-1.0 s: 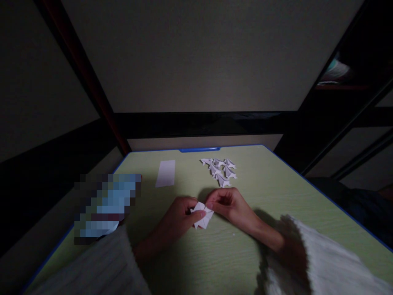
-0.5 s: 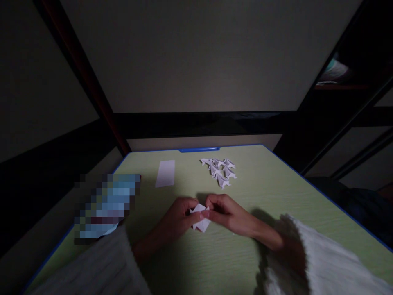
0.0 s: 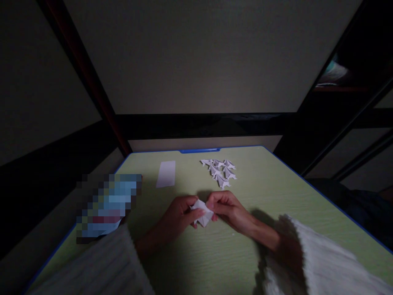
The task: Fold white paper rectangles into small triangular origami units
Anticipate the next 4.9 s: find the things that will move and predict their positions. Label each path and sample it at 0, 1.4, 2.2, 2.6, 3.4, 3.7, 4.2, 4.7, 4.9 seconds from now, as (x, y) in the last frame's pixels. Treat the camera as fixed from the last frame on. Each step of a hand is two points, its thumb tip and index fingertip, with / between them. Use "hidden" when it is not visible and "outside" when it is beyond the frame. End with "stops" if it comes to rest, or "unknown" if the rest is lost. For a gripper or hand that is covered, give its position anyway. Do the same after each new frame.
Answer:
white folded origami paper: (203, 213) (198, 202) (198, 203) (198, 203) (198, 204) (197, 205) (199, 212) (199, 216) (202, 221)
left hand: (206, 211)/(205, 216) (204, 203)/(205, 206) (204, 205)/(205, 206) (205, 202)/(204, 211) (203, 201)/(205, 206) (203, 203)/(204, 211) (208, 210)/(209, 221) (208, 217)/(209, 227) (213, 222)/(209, 235)
right hand: (208, 205)/(211, 213) (207, 202)/(203, 205) (207, 205)/(202, 207) (206, 204)/(205, 208) (208, 203)/(211, 207) (207, 204)/(211, 208) (205, 208)/(212, 219) (204, 216)/(208, 223) (200, 216)/(206, 228)

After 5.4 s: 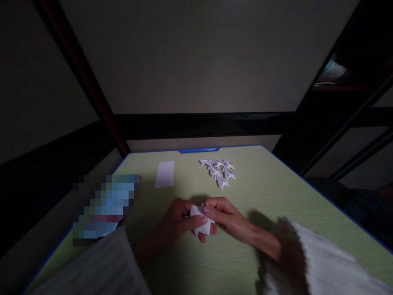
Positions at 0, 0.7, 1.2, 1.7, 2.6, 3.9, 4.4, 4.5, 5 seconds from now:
white folded origami paper: (201, 220) (200, 209) (200, 200) (199, 199) (198, 198) (200, 198) stops
left hand: (210, 218)/(214, 229) (206, 209)/(207, 211) (201, 199)/(200, 200) (199, 201)/(199, 205) (200, 202)/(198, 211) (202, 206)/(203, 207) (204, 204)/(206, 205) (204, 203)/(204, 207) (202, 206)/(203, 211)
right hand: (202, 211)/(206, 225) (205, 207)/(207, 210) (210, 207)/(204, 212) (203, 210)/(199, 209) (200, 204)/(202, 209) (202, 206)/(209, 211) (203, 204)/(214, 212) (203, 204)/(213, 212) (202, 207)/(206, 214)

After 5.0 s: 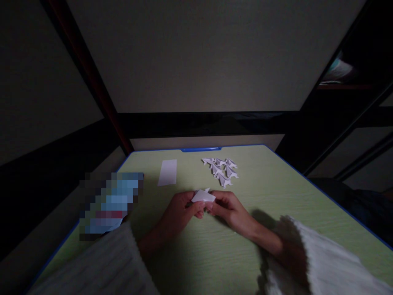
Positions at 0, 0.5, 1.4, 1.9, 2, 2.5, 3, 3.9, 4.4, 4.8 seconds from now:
left hand: (204, 203)/(205, 209) (204, 207)/(203, 211) (202, 205)/(203, 208) (204, 205)/(202, 208) (203, 205)/(202, 209) (203, 205)/(202, 204) (203, 202)/(200, 201) (202, 203)/(207, 210) (202, 205)/(208, 206) (203, 203)/(206, 203)
right hand: (204, 205)/(208, 212) (204, 204)/(208, 203) (204, 208)/(203, 206) (204, 208)/(203, 210) (204, 208)/(203, 207) (204, 203)/(210, 196) (206, 199)/(212, 200) (211, 194)/(211, 199) (207, 203)/(211, 198) (205, 208)/(210, 197)

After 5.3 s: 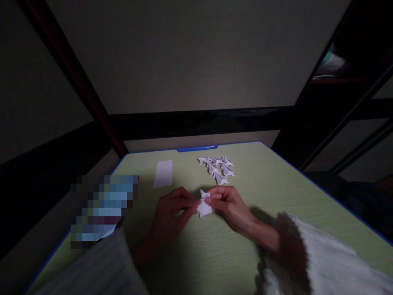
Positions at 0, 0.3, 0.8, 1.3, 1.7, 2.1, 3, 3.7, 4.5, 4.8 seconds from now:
left hand: (198, 205)/(202, 211) (197, 205)/(203, 214) (199, 207)/(206, 213) (200, 200)/(200, 209) (204, 210)/(206, 217) (201, 206)/(201, 213) (203, 206)/(200, 211) (203, 204)/(205, 210) (204, 209)/(205, 223) (203, 210)/(204, 224)
right hand: (204, 200)/(205, 200) (206, 196)/(204, 200) (203, 197)/(206, 200) (203, 198)/(204, 204) (200, 206)/(203, 206) (198, 215)/(201, 200) (200, 209)/(203, 201) (202, 197)/(206, 198) (202, 205)/(207, 197) (206, 194)/(206, 196)

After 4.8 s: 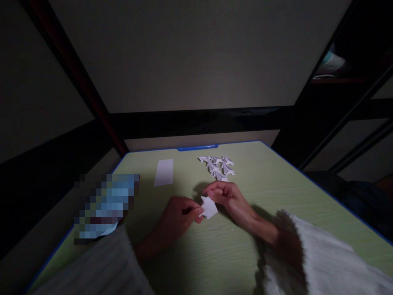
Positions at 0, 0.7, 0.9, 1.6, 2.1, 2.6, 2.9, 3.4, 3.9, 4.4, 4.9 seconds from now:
white folded origami paper: (209, 207) (200, 197) (200, 198) (202, 197) (201, 199) stops
left hand: (204, 208)/(205, 221) (196, 192)/(195, 194) (196, 193)/(195, 194) (198, 194)/(195, 193) (196, 191)/(196, 193) (197, 190)/(199, 195) (196, 191)/(196, 196) (199, 193)/(199, 197) (198, 192)/(197, 197) (201, 196)/(199, 201) (200, 199)/(199, 202)
right hand: (207, 192)/(206, 194) (200, 201)/(208, 202) (199, 207)/(206, 201) (202, 196)/(204, 193) (204, 198)/(201, 193) (205, 200)/(201, 200) (204, 202)/(200, 203) (203, 200)/(199, 198) (204, 201)/(200, 203) (204, 202)/(201, 207) (201, 200)/(205, 207)

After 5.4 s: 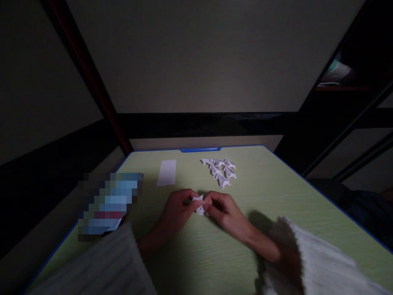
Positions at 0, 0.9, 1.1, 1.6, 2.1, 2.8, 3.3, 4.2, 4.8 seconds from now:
white folded origami paper: (200, 205) (199, 200) (199, 202) (201, 196) (203, 201) (203, 192) (202, 189) (202, 190) (230, 173)
left hand: (203, 202)/(202, 205) (201, 197)/(200, 188) (200, 199)/(200, 186) (204, 200)/(202, 209) (203, 204)/(199, 216) (201, 200)/(204, 204) (199, 195)/(198, 204) (199, 198)/(202, 198) (198, 202)/(200, 201)
right hand: (202, 204)/(205, 212) (201, 201)/(208, 210) (202, 202)/(211, 212) (202, 198)/(208, 208) (201, 207)/(216, 216) (203, 197)/(207, 206) (202, 197)/(206, 202) (205, 196)/(207, 200) (233, 177)/(237, 183)

